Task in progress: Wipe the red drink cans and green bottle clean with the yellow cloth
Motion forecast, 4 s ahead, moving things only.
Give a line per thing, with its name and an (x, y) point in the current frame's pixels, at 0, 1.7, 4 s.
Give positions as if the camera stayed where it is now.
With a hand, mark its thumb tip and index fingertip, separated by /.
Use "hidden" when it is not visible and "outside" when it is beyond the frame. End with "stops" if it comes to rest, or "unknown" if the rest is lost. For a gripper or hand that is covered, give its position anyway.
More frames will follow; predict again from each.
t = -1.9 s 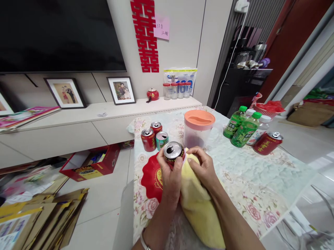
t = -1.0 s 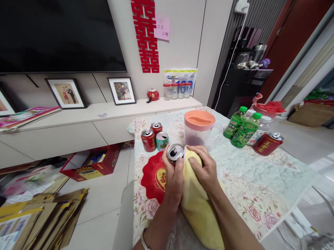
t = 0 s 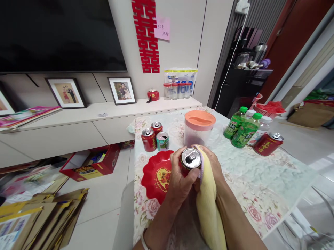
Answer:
red drink can with dark rim: (190, 162) (183, 160) (180, 152)
left hand: (196, 168)/(185, 149) (187, 159)/(175, 147) (191, 150)/(177, 145)
right hand: (198, 145)/(192, 148) (203, 148)/(183, 147) (195, 150)/(189, 149)

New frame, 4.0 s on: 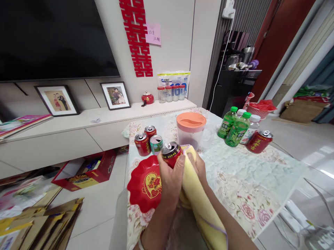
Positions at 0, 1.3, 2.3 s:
red drink can with dark rim: (172, 155) (181, 158) (179, 158)
yellow cloth: (201, 198) (205, 200) (206, 202)
left hand: (182, 152)/(169, 148) (187, 158)/(175, 150) (184, 158)/(174, 150)
right hand: (188, 152)/(182, 151) (196, 153)/(186, 148) (190, 150)/(182, 150)

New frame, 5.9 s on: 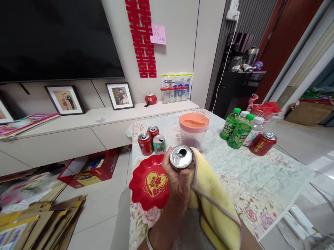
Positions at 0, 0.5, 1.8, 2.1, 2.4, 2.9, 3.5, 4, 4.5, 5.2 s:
red drink can with dark rim: (182, 160) (174, 156) (194, 161) (201, 164) (206, 160) (256, 147) (252, 147) stops
yellow cloth: hidden (205, 201) (212, 220) (212, 220) (212, 220) (211, 213) (211, 209) (213, 208) (207, 205) (188, 199)
left hand: (185, 169)/(172, 149) (170, 161)/(161, 148) (201, 165)/(187, 148) (208, 171)/(191, 150) (206, 178)/(192, 153) (206, 181)/(205, 167) (205, 182)/(206, 170) (205, 182)/(206, 171) (213, 181)/(211, 168) (149, 146)/(134, 129)

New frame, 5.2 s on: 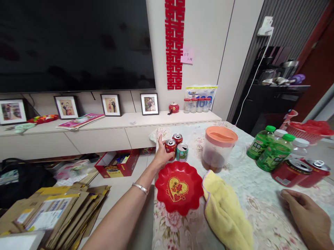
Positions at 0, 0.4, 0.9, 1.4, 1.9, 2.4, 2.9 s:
yellow cloth: (225, 210) (225, 210) (225, 210) (225, 210) (225, 210) (257, 222) (270, 221)
red drink can: (170, 149) (167, 148) (171, 151) (173, 156) (182, 161) (189, 164) (192, 169)
red scalloped plate: (178, 186) (178, 186) (178, 186) (181, 186) (188, 181) (188, 184) (188, 184)
left hand: (174, 152)/(162, 135) (172, 149)/(163, 137) (176, 153)/(171, 140) (179, 158)/(174, 144) (187, 163)/(183, 148) (193, 168)/(190, 153) (198, 176)/(191, 157)
right hand: (284, 191)/(286, 194) (283, 192)/(286, 194) (245, 202)/(242, 196) (200, 205)/(199, 208) (209, 199)/(202, 195) (260, 196)/(251, 184) (250, 169)/(253, 162)

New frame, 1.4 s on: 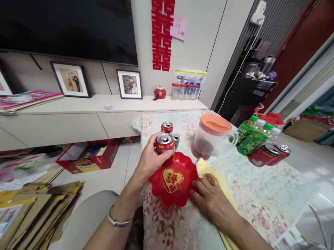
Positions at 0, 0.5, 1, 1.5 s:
yellow cloth: (220, 191) (220, 191) (248, 204) (254, 198)
red drink can: (165, 147) (175, 151) (182, 154) (185, 159)
red scalloped plate: (174, 178) (182, 172) (183, 175) (183, 175)
left hand: (173, 149)/(165, 134) (182, 155)/(176, 138) (188, 159)/(183, 143) (191, 166)/(183, 147)
right hand: (193, 193)/(191, 196) (201, 187)/(194, 183) (245, 179)/(237, 169) (240, 156)/(240, 149)

